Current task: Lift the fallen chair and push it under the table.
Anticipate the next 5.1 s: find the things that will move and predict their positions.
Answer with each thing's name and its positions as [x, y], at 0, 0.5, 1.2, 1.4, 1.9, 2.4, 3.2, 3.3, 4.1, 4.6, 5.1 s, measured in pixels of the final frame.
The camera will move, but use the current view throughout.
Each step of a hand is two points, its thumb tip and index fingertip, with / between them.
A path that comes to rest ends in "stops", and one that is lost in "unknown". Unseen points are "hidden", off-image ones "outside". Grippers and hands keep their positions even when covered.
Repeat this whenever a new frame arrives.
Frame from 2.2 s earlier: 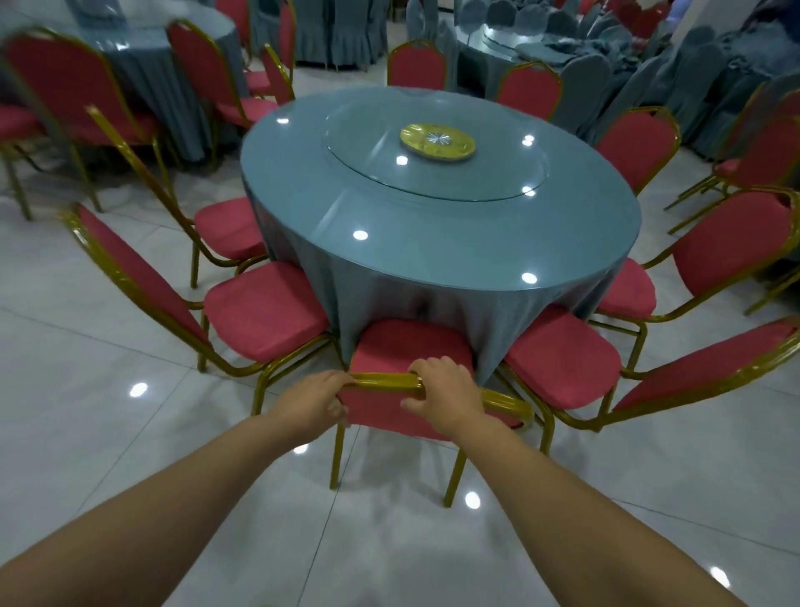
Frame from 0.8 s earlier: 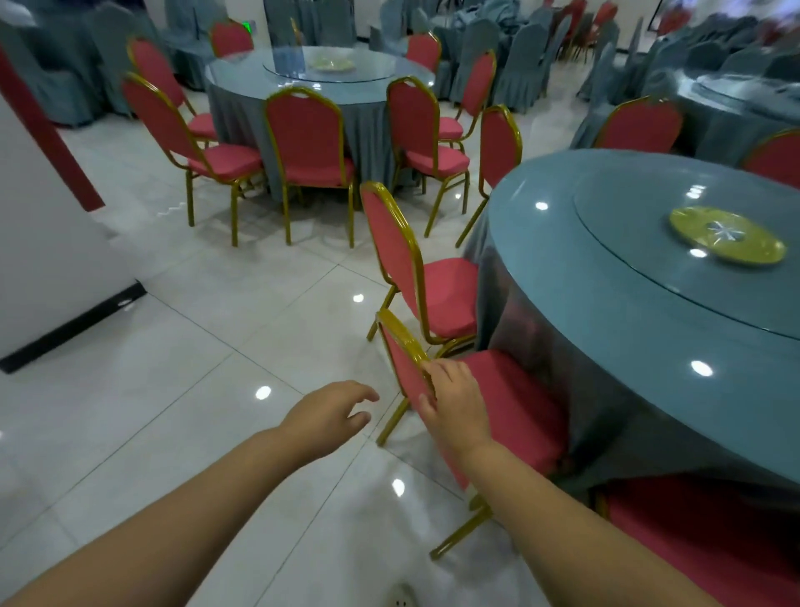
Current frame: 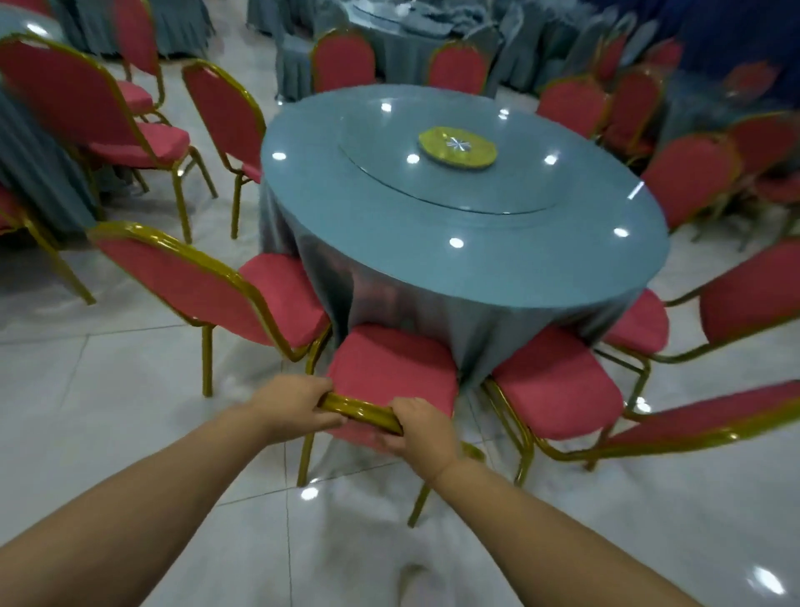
red banquet chair with gold frame: [385, 394] [374, 392] [392, 379] [397, 384] [399, 383] [394, 378] [383, 383] stops
red banquet chair with gold frame: [238, 298] [238, 298] [238, 298] [238, 298] [238, 298] [238, 298] [238, 298] [238, 298] [247, 290] [252, 271] [247, 272]
left hand: [348, 418]/[328, 410] [349, 411]/[329, 398] [377, 389]/[356, 378] [381, 394]/[361, 382] [381, 403]/[359, 385] [372, 390]/[351, 377] [41, 318]/[54, 304] outside/[6, 297] [88, 208]/[95, 199] [110, 180]/[109, 182] [90, 172]/[92, 174]
right hand: [369, 431]/[390, 424] [362, 423]/[397, 423] [415, 410]/[441, 411] [420, 415]/[447, 417] [424, 418]/[438, 416] [415, 406]/[429, 405] [125, 336]/[142, 321] [97, 324]/[114, 310] [94, 203]/[151, 225] [116, 184]/[145, 191] [104, 178]/[131, 184]

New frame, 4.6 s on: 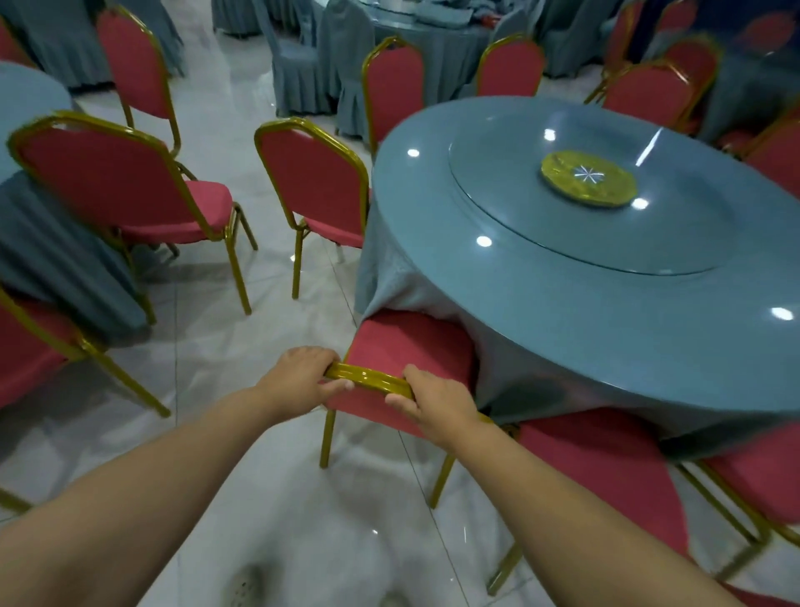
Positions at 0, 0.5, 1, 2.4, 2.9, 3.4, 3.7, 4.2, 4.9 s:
red banquet chair with gold frame: [398, 373] [386, 373] [373, 384] [378, 375] [363, 370] stops
left hand: [355, 379]/[339, 373] [310, 363]/[303, 360] [231, 354]/[242, 355] [248, 328]/[246, 323] [208, 241]/[222, 246] [178, 166]/[184, 173] [178, 146]/[185, 152] [236, 113]/[246, 108] [238, 114]/[241, 114]
right hand: [384, 395]/[407, 386] [351, 380]/[383, 378] [260, 382]/[302, 394] [264, 356]/[293, 373] [247, 267]/[254, 289] [212, 178]/[219, 187] [229, 152]/[230, 162] [292, 110]/[301, 110] [272, 123]/[283, 130]

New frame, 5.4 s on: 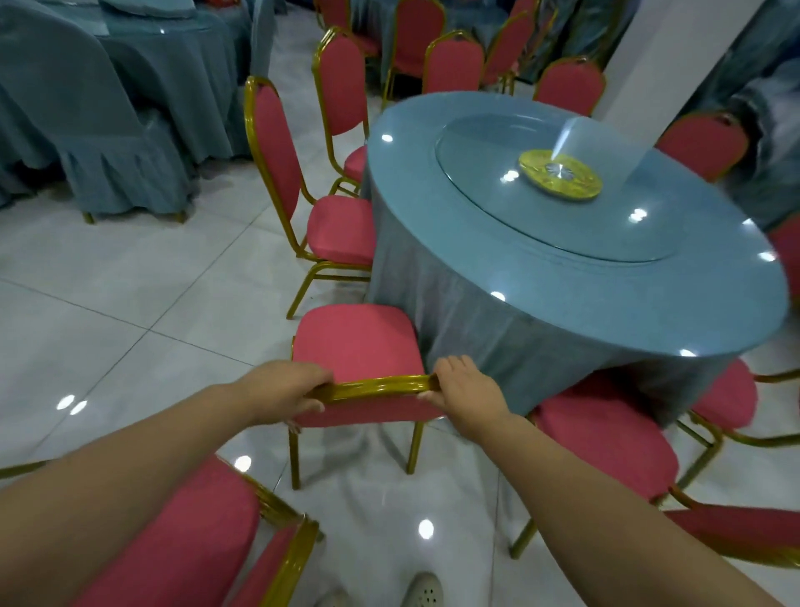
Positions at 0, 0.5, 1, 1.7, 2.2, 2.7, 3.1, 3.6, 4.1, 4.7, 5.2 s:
red banquet chair with gold frame: [360, 373] [383, 397] [391, 398] [389, 344] [389, 351] [390, 350] [391, 354] [391, 361] [385, 355] [374, 360] [374, 360]
left hand: [330, 404]/[329, 393] [289, 384]/[299, 382] [339, 411]/[326, 383] [348, 304]/[344, 281] [339, 304]/[342, 289] [338, 301]/[341, 288] [388, 350]/[382, 347] [388, 378]/[383, 363] [374, 363]/[370, 349] [508, 391]/[502, 376] [668, 440]/[653, 431]
right hand: [416, 388]/[435, 375] [363, 434]/[395, 425] [376, 441]/[391, 433] [366, 329]/[382, 334] [352, 343]/[374, 344] [349, 340]/[370, 341] [382, 394]/[399, 382] [444, 429]/[458, 405] [452, 426]/[465, 405] [574, 440]/[582, 422] [708, 451]/[700, 433]

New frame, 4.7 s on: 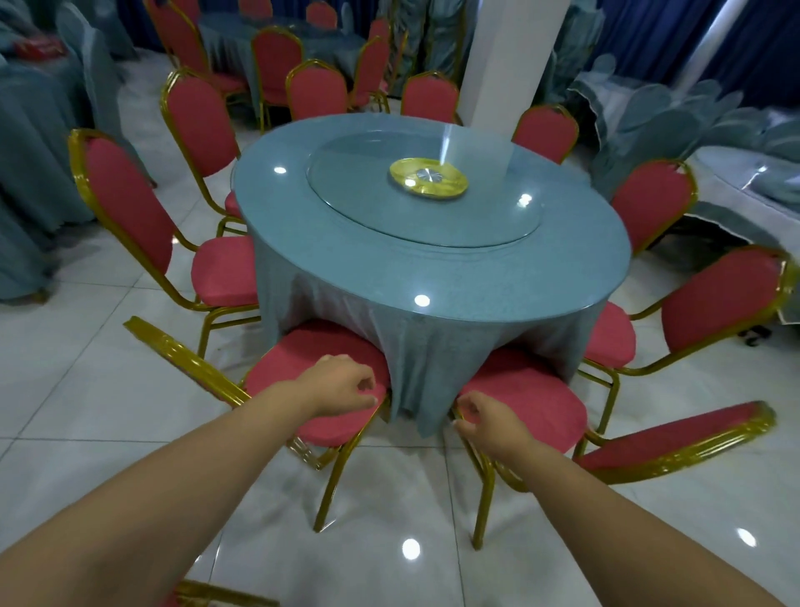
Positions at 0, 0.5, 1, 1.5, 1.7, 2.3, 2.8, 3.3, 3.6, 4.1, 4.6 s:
red banquet chair with gold frame: [556, 426] [556, 426] [556, 426] [541, 417] [544, 421] [514, 432] [520, 417] [520, 411] [528, 418] stops
left hand: [379, 394]/[376, 381] [536, 396]/[525, 390] [585, 411]/[571, 406] [715, 453]/[697, 445] [713, 460]/[693, 454] [664, 494]/[664, 486] [654, 458]/[651, 452] [671, 448]/[667, 442] [773, 406]/[747, 396] outside/[792, 352] [795, 320]/[785, 315]
right hand: [452, 422]/[460, 402] [573, 394]/[566, 380] [642, 402]/[635, 392] [730, 398]/[729, 407] [743, 400]/[770, 427] [702, 413]/[720, 440] [697, 389]/[712, 418] [698, 390]/[722, 409] [767, 389]/[769, 395] outside outside

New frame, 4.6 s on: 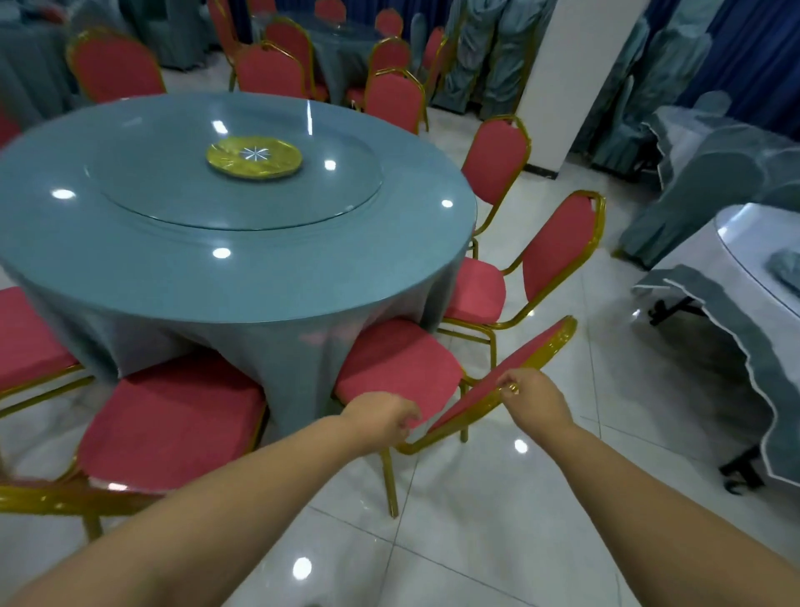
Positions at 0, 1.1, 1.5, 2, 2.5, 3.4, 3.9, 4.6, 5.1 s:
red banquet chair with gold frame: [431, 375] [449, 372] [453, 367] [484, 381] [454, 472] hidden hidden hidden hidden
left hand: [406, 425]/[420, 414] [489, 403]/[485, 396] [481, 400]/[473, 393] [448, 443]/[434, 421] outside unknown
right hand: [502, 384]/[496, 384] [552, 352]/[548, 357] [537, 349]/[523, 349] [488, 411]/[451, 381] outside unknown

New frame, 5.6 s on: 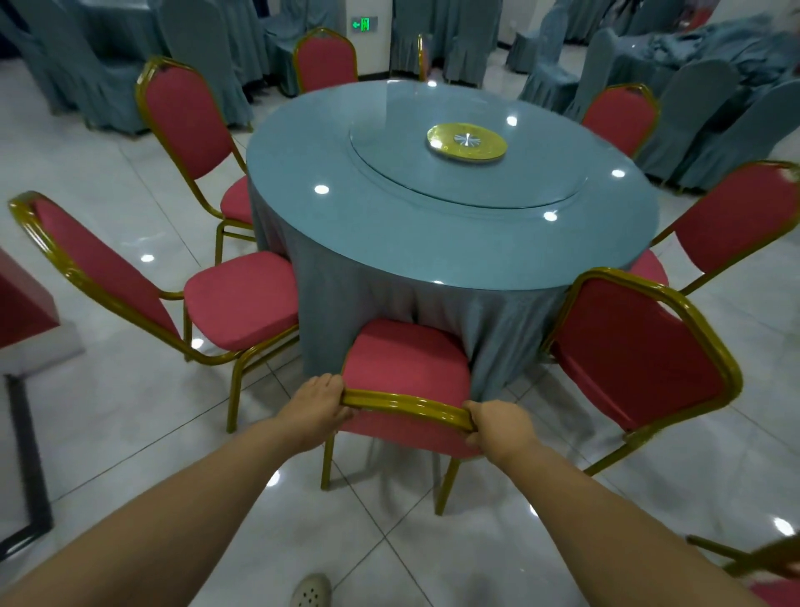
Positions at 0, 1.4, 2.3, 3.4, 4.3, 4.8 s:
red banquet chair with gold frame: [635, 357] [635, 357] [632, 350] [650, 386] [653, 378] [650, 364]
left hand: [356, 403]/[347, 397] [528, 346]/[520, 334] [656, 297]/[648, 269] outside outside outside
right hand: [466, 429]/[468, 421] [642, 407]/[628, 390] [692, 326]/[687, 318] outside outside outside

